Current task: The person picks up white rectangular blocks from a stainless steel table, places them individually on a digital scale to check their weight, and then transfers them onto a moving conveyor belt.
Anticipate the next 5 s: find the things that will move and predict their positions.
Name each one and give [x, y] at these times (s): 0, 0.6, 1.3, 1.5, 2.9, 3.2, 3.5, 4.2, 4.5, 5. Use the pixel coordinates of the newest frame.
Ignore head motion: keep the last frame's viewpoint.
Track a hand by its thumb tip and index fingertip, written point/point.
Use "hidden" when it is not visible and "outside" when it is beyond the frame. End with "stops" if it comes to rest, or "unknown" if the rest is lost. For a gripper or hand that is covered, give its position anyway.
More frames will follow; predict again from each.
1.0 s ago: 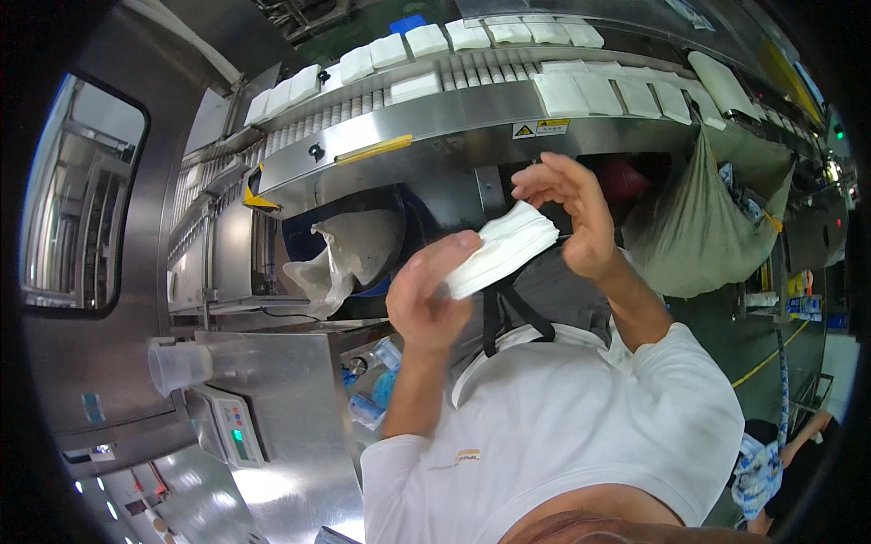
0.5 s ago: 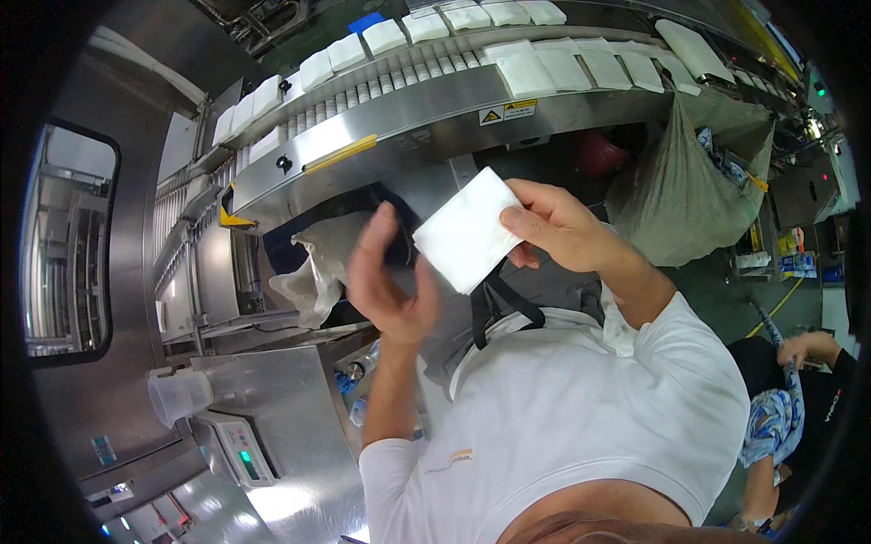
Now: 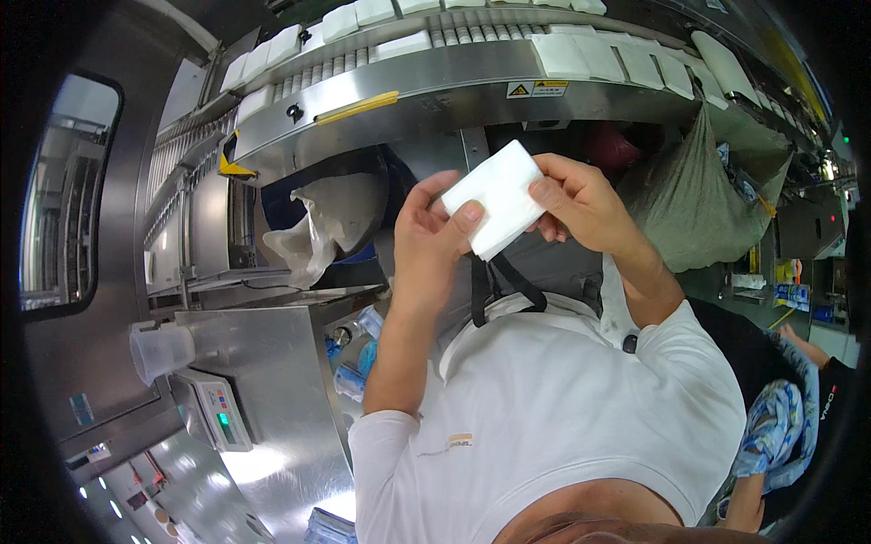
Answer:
white folded wipe stack: [495, 199] [515, 179] [292, 239] hidden hidden hidden hidden hidden hidden hidden
white folded wipe stack: hidden hidden hidden hidden [153, 254] [153, 254] [156, 258] [196, 236] [237, 216] [413, 160]
left hand: [478, 205]/[454, 177] [486, 224]/[446, 161] [301, 241]/[295, 257] [303, 240]/[294, 260] [211, 204]/[204, 201] [159, 270]/[165, 280] [150, 274]/[155, 295] [164, 236]/[152, 238] [180, 260]/[169, 242] [409, 192]/[364, 138]
right hand: [530, 188]/[513, 181] [543, 153]/[520, 160] [487, 237]/[478, 224] [511, 245]/[502, 230] [517, 248]/[514, 242] [528, 257]/[527, 257] [531, 256]/[529, 259] [505, 261]/[508, 257] [502, 260]/[501, 253] [472, 233]/[460, 135]

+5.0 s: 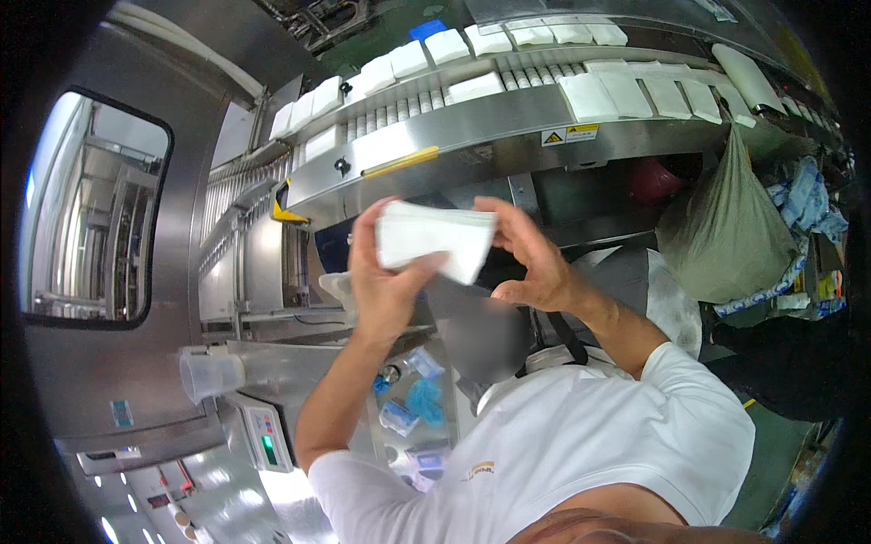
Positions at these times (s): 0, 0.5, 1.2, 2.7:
white folded wipe stack: [435, 239] [531, 276] [525, 278] [457, 330]
left hand: [437, 264]/[393, 212] [511, 280]/[495, 239] [527, 297]/[478, 242] [459, 344]/[427, 311]
right hand: [494, 305]/[483, 206] [546, 289]/[545, 245] [544, 289]/[546, 229] [468, 313]/[466, 295]

